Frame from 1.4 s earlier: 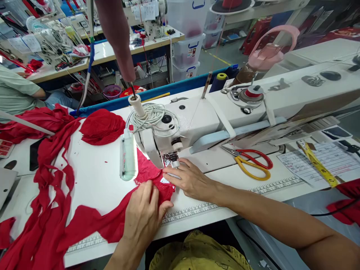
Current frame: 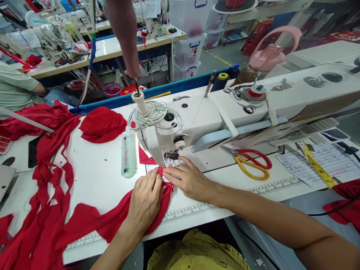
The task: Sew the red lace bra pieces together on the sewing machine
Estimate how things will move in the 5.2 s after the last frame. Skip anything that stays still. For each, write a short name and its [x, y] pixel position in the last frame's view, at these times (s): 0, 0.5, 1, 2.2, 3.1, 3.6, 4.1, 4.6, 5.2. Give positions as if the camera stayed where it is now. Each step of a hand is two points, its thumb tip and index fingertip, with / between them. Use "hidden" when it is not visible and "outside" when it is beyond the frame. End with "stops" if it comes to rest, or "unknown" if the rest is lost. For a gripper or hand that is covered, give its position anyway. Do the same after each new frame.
red lace bra piece: [162, 197] [161, 199] [161, 200] [162, 200] [160, 198] [161, 198] [151, 201] stops
left hand: [160, 183]/[161, 174] [159, 184]/[163, 177] [159, 184]/[163, 176] [159, 185]/[163, 175] [152, 192]/[160, 186] [151, 193]/[159, 185] [145, 165]/[150, 160] [157, 169]/[155, 165] [158, 167]/[155, 166]
right hand: [176, 175]/[163, 175] [181, 176]/[162, 175] [182, 170]/[163, 168] [184, 170]/[166, 167] [183, 172]/[166, 172] [182, 172]/[165, 172] [181, 172]/[166, 172] [175, 172]/[167, 175] [175, 172]/[167, 176]

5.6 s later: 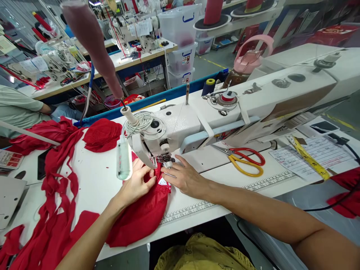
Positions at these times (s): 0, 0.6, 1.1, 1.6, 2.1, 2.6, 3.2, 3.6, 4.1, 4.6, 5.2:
red lace bra piece: [148, 204] [150, 204] [158, 200] stops
left hand: [154, 174]/[151, 179] [155, 170]/[152, 180] [154, 180]/[158, 179] [156, 180]/[161, 176] [155, 182]/[161, 178] [156, 182]/[162, 176] [155, 182]/[163, 176] [154, 182]/[162, 176] stops

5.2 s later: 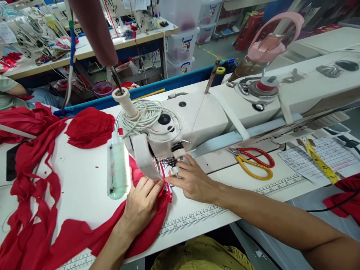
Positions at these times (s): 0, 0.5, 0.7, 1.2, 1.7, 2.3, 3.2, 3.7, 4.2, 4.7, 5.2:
left hand: [152, 189]/[162, 182] [138, 183]/[148, 172] [151, 186]/[161, 180] [145, 190]/[159, 180] [147, 190]/[160, 181] [143, 198]/[159, 186] [147, 184]/[161, 178] [157, 182]/[163, 182] [147, 183]/[158, 174] [149, 184]/[160, 179] [150, 186]/[163, 175]
right hand: [179, 176]/[168, 180] [176, 175]/[166, 178] [177, 175]/[167, 179] [170, 187]/[168, 191] [173, 184]/[167, 187] [176, 179]/[167, 182] [177, 178]/[168, 182] [176, 180]/[167, 182] [178, 183]/[166, 185] [175, 182]/[166, 183] [176, 180]/[167, 181]

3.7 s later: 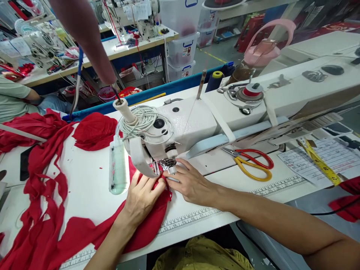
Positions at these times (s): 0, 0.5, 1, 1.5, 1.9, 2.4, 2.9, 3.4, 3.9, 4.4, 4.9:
left hand: [157, 182]/[162, 182] [147, 183]/[158, 175] [149, 184]/[160, 179] [150, 186]/[163, 176] [149, 181]/[160, 173] [151, 176]/[155, 182] [149, 184]/[159, 180] [147, 187]/[161, 181] [148, 183]/[157, 176] [148, 183]/[160, 177] [149, 183]/[159, 178]

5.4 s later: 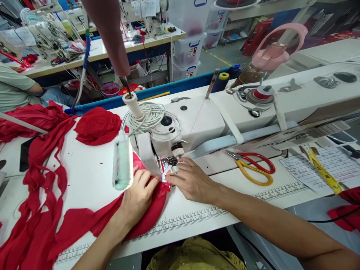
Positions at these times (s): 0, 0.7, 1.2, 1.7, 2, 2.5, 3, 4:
right hand: [176, 177]/[167, 180] [179, 175]/[167, 174] [179, 175]/[168, 175] [178, 175]/[167, 173] [179, 174]/[165, 172] [181, 173]/[167, 169] [180, 173]/[168, 173] [181, 173]/[173, 177]

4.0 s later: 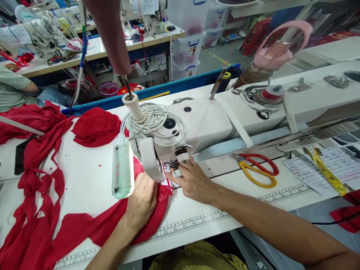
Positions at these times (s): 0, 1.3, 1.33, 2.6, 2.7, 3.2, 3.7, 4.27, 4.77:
left hand: [153, 181]/[160, 180] [152, 191]/[163, 177] [152, 192]/[163, 177] [152, 189]/[161, 177] [151, 190]/[161, 177] [151, 191]/[162, 178] [149, 195]/[155, 180] [153, 190]/[163, 178] [153, 191]/[164, 179]
right hand: [183, 176]/[174, 180] [178, 181]/[174, 187] [178, 182]/[174, 187] [179, 182]/[177, 188] [179, 182]/[177, 188] [180, 178]/[171, 179] [180, 178]/[167, 177] stops

